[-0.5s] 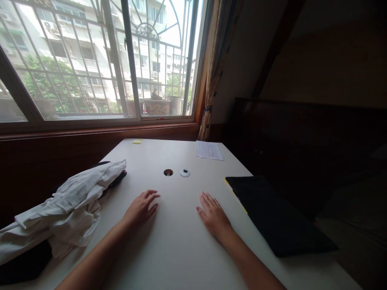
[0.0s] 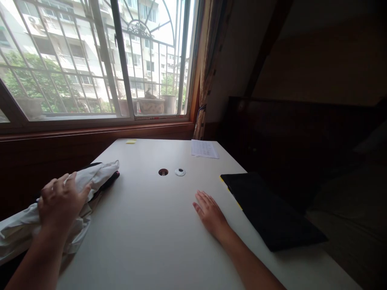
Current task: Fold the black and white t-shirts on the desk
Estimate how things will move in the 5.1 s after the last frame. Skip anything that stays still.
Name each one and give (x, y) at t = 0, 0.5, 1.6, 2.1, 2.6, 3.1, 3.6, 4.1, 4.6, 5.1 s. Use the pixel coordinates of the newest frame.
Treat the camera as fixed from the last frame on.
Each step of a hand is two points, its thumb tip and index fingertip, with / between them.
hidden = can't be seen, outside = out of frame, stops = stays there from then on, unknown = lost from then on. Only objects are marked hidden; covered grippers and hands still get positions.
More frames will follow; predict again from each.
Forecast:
white t-shirt: (70, 203) (56, 214) (120, 216) (164, 203) (177, 203) (177, 212) (174, 211) (173, 211) (175, 213) (177, 212)
right hand: (195, 204)/(195, 195) (195, 204)/(195, 194) (189, 215)/(184, 216) (217, 193)/(217, 193) (215, 193)/(213, 186) (214, 193)/(212, 184) (211, 195)/(207, 187) (211, 195)/(206, 188) (214, 195)/(210, 190) (215, 195)/(212, 190)

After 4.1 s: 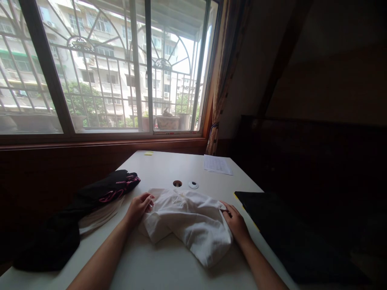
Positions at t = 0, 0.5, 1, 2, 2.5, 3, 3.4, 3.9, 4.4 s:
white t-shirt: (187, 221) (189, 223) (191, 223) (194, 223) (195, 221) (193, 223) (193, 224) (189, 222) (184, 215)
left hand: (153, 196)/(154, 200) (154, 198)/(154, 202) (157, 201)/(157, 205) (156, 204)/(158, 206) (155, 205)/(158, 206) (155, 205)/(158, 205) (156, 206)/(159, 204) (154, 204)/(157, 205) (143, 196)/(145, 193)
right hand: (225, 210)/(220, 202) (228, 210)/(224, 205) (229, 210)/(226, 206) (229, 213)/(226, 207) (230, 213)/(226, 209) (229, 214)/(225, 210) (235, 215)/(225, 205) (199, 268)/(196, 241) (204, 242)/(200, 242)

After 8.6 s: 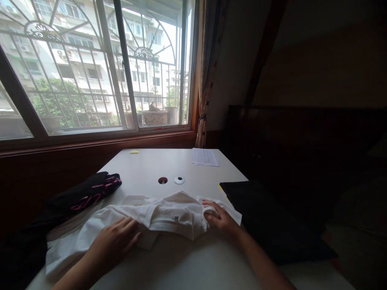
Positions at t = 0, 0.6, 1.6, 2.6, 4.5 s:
white t-shirt: (151, 219) (168, 227) (170, 230) (162, 254) (164, 228)
left hand: (137, 231)/(135, 232) (170, 204)/(174, 205) (130, 264)/(144, 226) (132, 217)/(131, 220) (104, 196)/(107, 198)
right hand: (208, 212)/(203, 206) outside (189, 235)/(187, 215) (201, 257)/(199, 235) (230, 185)/(234, 181)

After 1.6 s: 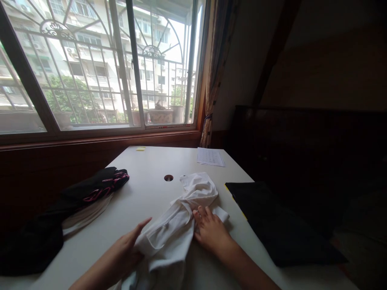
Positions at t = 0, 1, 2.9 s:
white t-shirt: (175, 226) (168, 248) (173, 223)
left hand: (139, 255)/(152, 220) (140, 211)/(139, 214) (116, 189)/(118, 191)
right hand: (194, 232)/(193, 212) (208, 253)/(205, 232) (240, 184)/(243, 181)

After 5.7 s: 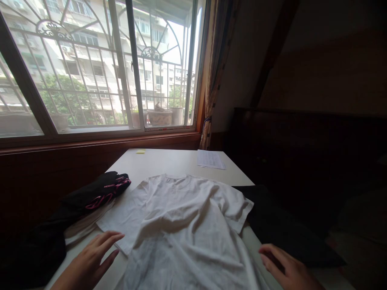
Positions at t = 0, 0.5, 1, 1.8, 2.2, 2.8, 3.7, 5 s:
white t-shirt: (184, 230) (183, 227) (179, 233) (176, 228) (173, 232) (169, 230) (171, 229) (176, 229)
left hand: (118, 255)/(125, 240) (129, 270)/(141, 248) (110, 250)/(115, 240) (115, 208)/(119, 196) (108, 207)/(115, 199) (149, 193)/(154, 191) (158, 195)/(161, 185) (160, 192)/(162, 183)

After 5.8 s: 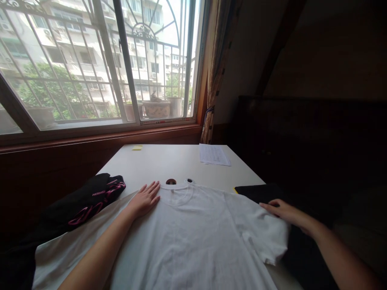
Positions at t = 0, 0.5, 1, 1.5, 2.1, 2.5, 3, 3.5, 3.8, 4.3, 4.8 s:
white t-shirt: (181, 242) (183, 243) (182, 242) (181, 242) (174, 242) (175, 242) (174, 243) (184, 246) (188, 244) stops

